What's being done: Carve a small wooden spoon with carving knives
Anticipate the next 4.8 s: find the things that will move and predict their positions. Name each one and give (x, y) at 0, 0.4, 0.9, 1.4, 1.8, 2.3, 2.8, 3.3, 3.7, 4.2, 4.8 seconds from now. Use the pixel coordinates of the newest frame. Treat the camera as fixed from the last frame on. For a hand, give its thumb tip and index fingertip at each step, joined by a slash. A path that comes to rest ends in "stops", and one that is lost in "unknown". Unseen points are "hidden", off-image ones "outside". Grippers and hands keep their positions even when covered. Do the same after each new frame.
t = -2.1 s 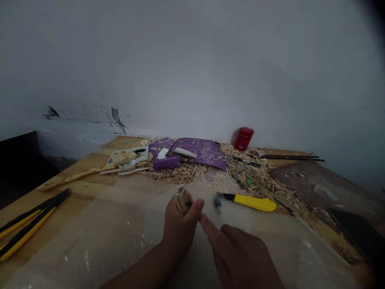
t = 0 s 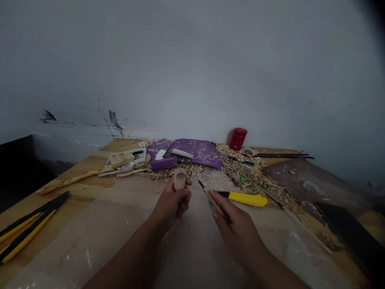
small wooden spoon blank: (179, 181) (184, 187) (187, 191) (186, 192) (178, 195) stops
wooden-handled carving knife: (212, 201) (199, 203) (200, 205) (200, 209) (193, 214) (185, 201) (183, 199) (199, 210) (184, 200) (184, 197) (195, 210)
left hand: (191, 189)/(191, 183) (194, 198)/(194, 191) (197, 206)/(196, 193) (199, 199)/(195, 196) (189, 194)/(188, 198) (194, 196)/(187, 197) (191, 193)/(190, 199) (198, 196)/(189, 195) (192, 195)/(188, 199) (191, 192)/(189, 200) (193, 193)/(188, 195)
right hand: (218, 214)/(208, 193) (217, 226)/(203, 206) (216, 227)/(202, 208) (217, 232)/(202, 210) (210, 237)/(195, 215) (206, 234)/(194, 211) (204, 231)/(192, 211) (213, 230)/(198, 209) (210, 235)/(196, 211) (206, 231)/(193, 208) (211, 231)/(197, 210)

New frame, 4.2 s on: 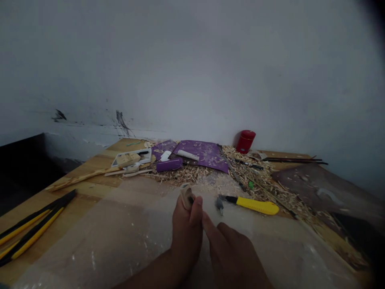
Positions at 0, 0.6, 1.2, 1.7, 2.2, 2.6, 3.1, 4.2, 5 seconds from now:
small wooden spoon blank: (186, 198) (185, 196) (186, 196) (185, 200) (186, 196) (184, 178) (193, 192) (188, 201) (187, 203)
wooden-handled carving knife: (191, 201) (203, 215) (194, 203) (191, 202) (190, 196) (221, 195) (207, 206) (191, 201) (190, 208)
left hand: (198, 196)/(196, 204) (201, 197)/(195, 199) (200, 198)/(196, 199) (198, 197)/(196, 203) (199, 193)/(197, 204) (189, 184)/(187, 176) (204, 205)/(205, 193) (199, 197)/(199, 209) (201, 200)/(199, 214)
right hand: (215, 239)/(201, 213) (220, 239)/(205, 215) (217, 239)/(204, 215) (212, 241)/(202, 219) (214, 232)/(201, 210) (232, 204)/(222, 193) (224, 228)/(209, 206) (212, 239)/(201, 215) (219, 245)/(203, 222)

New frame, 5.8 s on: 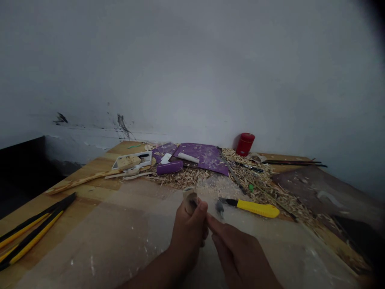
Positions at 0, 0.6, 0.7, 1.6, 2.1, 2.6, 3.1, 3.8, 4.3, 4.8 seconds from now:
small wooden spoon blank: (189, 202) (191, 208) (189, 206) (191, 206) (194, 207) (188, 204) (189, 199) (191, 192) (195, 199) (195, 202)
wooden-handled carving knife: (194, 206) (195, 215) (192, 214) (194, 211) (197, 217) (191, 207) (212, 211) (207, 213) (205, 216) (198, 212)
left hand: (204, 199)/(202, 213) (206, 207)/(203, 218) (205, 206)/(202, 217) (210, 206)/(204, 218) (214, 214)/(204, 222) (201, 201)/(202, 220) unknown
right hand: (217, 240)/(204, 217) (228, 257)/(208, 230) (225, 257)/(207, 231) (217, 241)/(203, 222) (230, 252)/(209, 224) (215, 241)/(202, 221) (223, 225)/(212, 208) (222, 238)/(208, 215) (224, 241)/(208, 219) (227, 247)/(209, 223)

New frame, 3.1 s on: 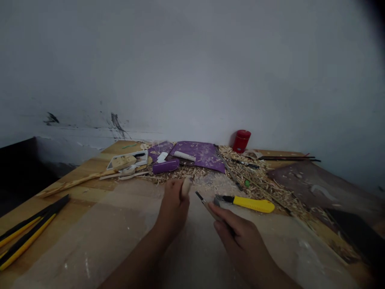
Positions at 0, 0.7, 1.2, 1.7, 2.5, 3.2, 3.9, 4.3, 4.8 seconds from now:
wooden-handled carving knife: (208, 208) (202, 210) (201, 213) (194, 209) (190, 202) (188, 213) (188, 205) (202, 215) (203, 219)
right hand: (218, 222)/(208, 205) (217, 234)/(203, 212) (219, 237)/(204, 216) (222, 242)/(205, 220) (210, 236)/(199, 213) (215, 243)/(197, 226) (212, 239)/(199, 218) (219, 240)/(204, 217) (222, 242)/(206, 219)

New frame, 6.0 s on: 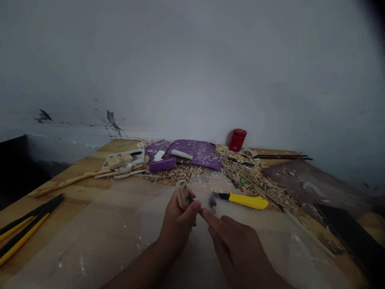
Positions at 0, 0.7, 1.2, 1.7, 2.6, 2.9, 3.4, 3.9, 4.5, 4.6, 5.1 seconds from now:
small wooden spoon blank: (182, 195) (178, 200) (178, 198) (179, 199) (174, 199) (177, 197) (177, 199) (177, 198) (173, 198) (172, 199) (176, 199)
wooden-handled carving knife: (200, 211) (197, 220) (185, 204) (184, 201) (181, 204) (184, 203) (183, 199) (184, 204) stops
left hand: (198, 198)/(192, 198) (196, 203)/(190, 206) stops
right hand: (215, 232)/(201, 211) (214, 245)/(200, 219) (210, 243)/(198, 218) (206, 235)/(194, 212) (210, 246)/(198, 222) (208, 240)/(197, 217) (203, 235)/(193, 212) (208, 237)/(196, 215) (207, 242)/(195, 219) (208, 241)/(196, 218) (210, 244)/(198, 220)

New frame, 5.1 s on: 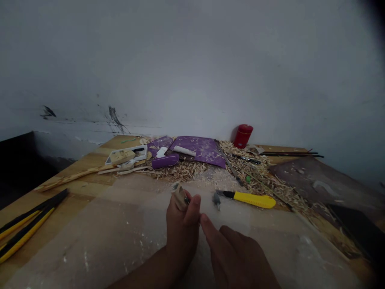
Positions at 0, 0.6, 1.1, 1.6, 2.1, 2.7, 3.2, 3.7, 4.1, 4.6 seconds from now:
small wooden spoon blank: (179, 197) (179, 195) (179, 196) (182, 195) (183, 199) (179, 198) (185, 195) (184, 198) (183, 199) (189, 200)
wooden-handled carving knife: (187, 201) (186, 197) (185, 196) (202, 213) (190, 202) (185, 195) (192, 202) (189, 204) (188, 199) (193, 206)
left hand: (196, 194)/(191, 202) (196, 191)/(191, 203) (196, 191)/(192, 207) (201, 194)/(194, 203) (198, 195)/(195, 205) (195, 191)/(192, 208) (206, 199)/(196, 205) (202, 197)/(198, 211) (200, 194)/(198, 210) (210, 203)/(201, 212)
right hand: (214, 244)/(201, 219) (209, 232)/(198, 213) (205, 233)/(197, 212) (214, 234)/(203, 212) (214, 238)/(201, 217) (204, 235)/(195, 211) (221, 234)/(204, 214) (214, 244)/(202, 219) (210, 238)/(198, 214) (225, 241)/(207, 219)

